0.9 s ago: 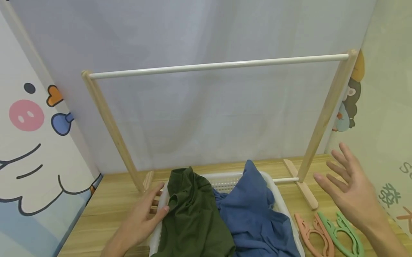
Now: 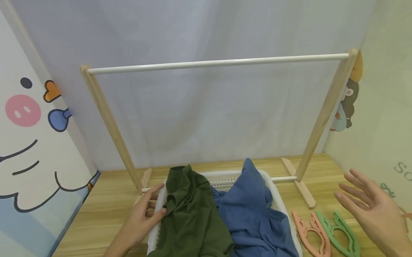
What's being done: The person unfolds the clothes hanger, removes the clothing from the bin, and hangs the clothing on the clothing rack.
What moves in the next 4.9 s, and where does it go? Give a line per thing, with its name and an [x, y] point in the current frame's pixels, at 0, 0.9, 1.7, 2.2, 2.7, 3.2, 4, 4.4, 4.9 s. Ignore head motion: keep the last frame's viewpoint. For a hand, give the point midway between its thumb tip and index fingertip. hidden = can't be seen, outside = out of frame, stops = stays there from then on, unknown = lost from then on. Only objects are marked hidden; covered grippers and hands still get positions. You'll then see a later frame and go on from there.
green folding clothes hanger: [337, 229] [337, 229] [337, 229] [335, 228] [336, 227] [336, 226] [340, 222] [343, 219] [342, 214]
right hand: [333, 178] [334, 192] [330, 205] [328, 217] [329, 218] [329, 217] [334, 210] [339, 206] [341, 204]

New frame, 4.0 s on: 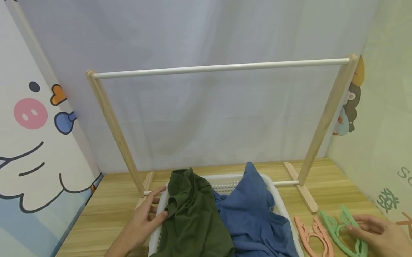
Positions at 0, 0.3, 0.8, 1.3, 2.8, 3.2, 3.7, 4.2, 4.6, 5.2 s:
green folding clothes hanger: [343, 228] [346, 224] [345, 219] [347, 203] [275, 156] [268, 158] [262, 162] [254, 166] [245, 173] [235, 180]
left hand: [168, 194] [168, 193] [169, 193] [168, 193] [169, 193] [169, 180] [183, 175] [197, 175] [214, 173] [216, 172]
right hand: [337, 215] [342, 211] [344, 209] [344, 190] [277, 155] [269, 156] [263, 159] [258, 164] [250, 169] [239, 174]

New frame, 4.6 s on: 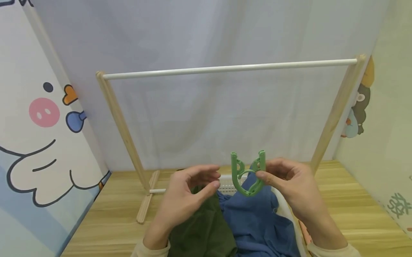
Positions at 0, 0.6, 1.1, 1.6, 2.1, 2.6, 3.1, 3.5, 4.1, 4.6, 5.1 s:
green folding clothes hanger: [248, 173] [238, 180] [233, 187] [232, 190] [234, 193] [234, 194] [235, 197] [230, 200] [229, 196] [226, 192] [232, 181]
left hand: [217, 173] [220, 172] [219, 171] [218, 173] [221, 175] [222, 176] [222, 178] [211, 173] [200, 170] [192, 168] [190, 168]
right hand: [253, 169] [242, 175] [237, 180] [236, 181] [241, 173] [241, 176] [240, 176] [249, 172] [261, 172] [267, 173] [275, 164]

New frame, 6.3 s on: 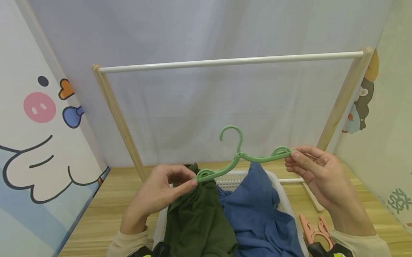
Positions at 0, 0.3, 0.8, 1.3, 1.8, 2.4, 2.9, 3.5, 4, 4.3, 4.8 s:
green folding clothes hanger: [239, 155] [235, 151] [233, 150] [237, 146] [230, 150] [224, 156] [221, 157] [228, 162] stops
left hand: [196, 179] [195, 178] [194, 176] [193, 171] [196, 173] [200, 172] [201, 171] [206, 175] stops
right hand: [285, 154] [282, 156] [281, 160] [286, 161] [280, 164] [272, 168] [267, 170] [259, 169] [258, 173] [259, 171] [261, 166]

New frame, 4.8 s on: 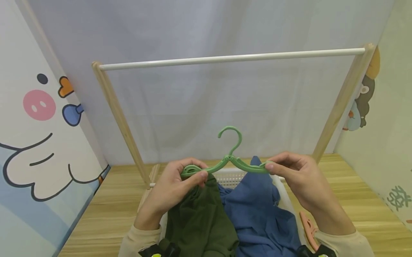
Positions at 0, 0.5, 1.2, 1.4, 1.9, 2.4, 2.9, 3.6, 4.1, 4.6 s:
green folding clothes hanger: [229, 158] [226, 154] [213, 147] [211, 146] [208, 143] [208, 140] [208, 139] [208, 141] [208, 142] [220, 155]
left hand: [206, 170] [203, 168] [192, 161] [190, 161] [189, 159] [190, 158] [190, 158] [190, 159] [189, 160] [198, 167]
right hand: [261, 163] [267, 161] [273, 159] [272, 160] [272, 161] [273, 162] [270, 164] [270, 163] [278, 155] [299, 144]

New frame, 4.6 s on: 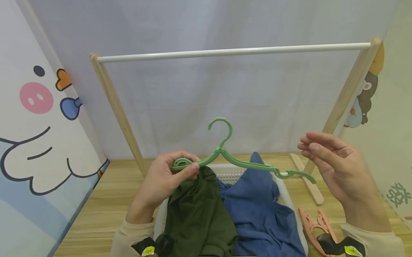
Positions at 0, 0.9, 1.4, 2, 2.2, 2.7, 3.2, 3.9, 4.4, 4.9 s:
green folding clothes hanger: [220, 151] [239, 164] [241, 166] [237, 164] [235, 163] [235, 164] [234, 166] [235, 164] [237, 164] [247, 159]
left hand: [198, 163] [212, 172] [213, 172] [212, 171] [210, 171] [209, 169] [204, 170] [202, 167] [192, 157] [185, 157]
right hand: [300, 141] [254, 164] [247, 171] [249, 177] [251, 178] [252, 179] [252, 179] [253, 180] [255, 179] [263, 175]

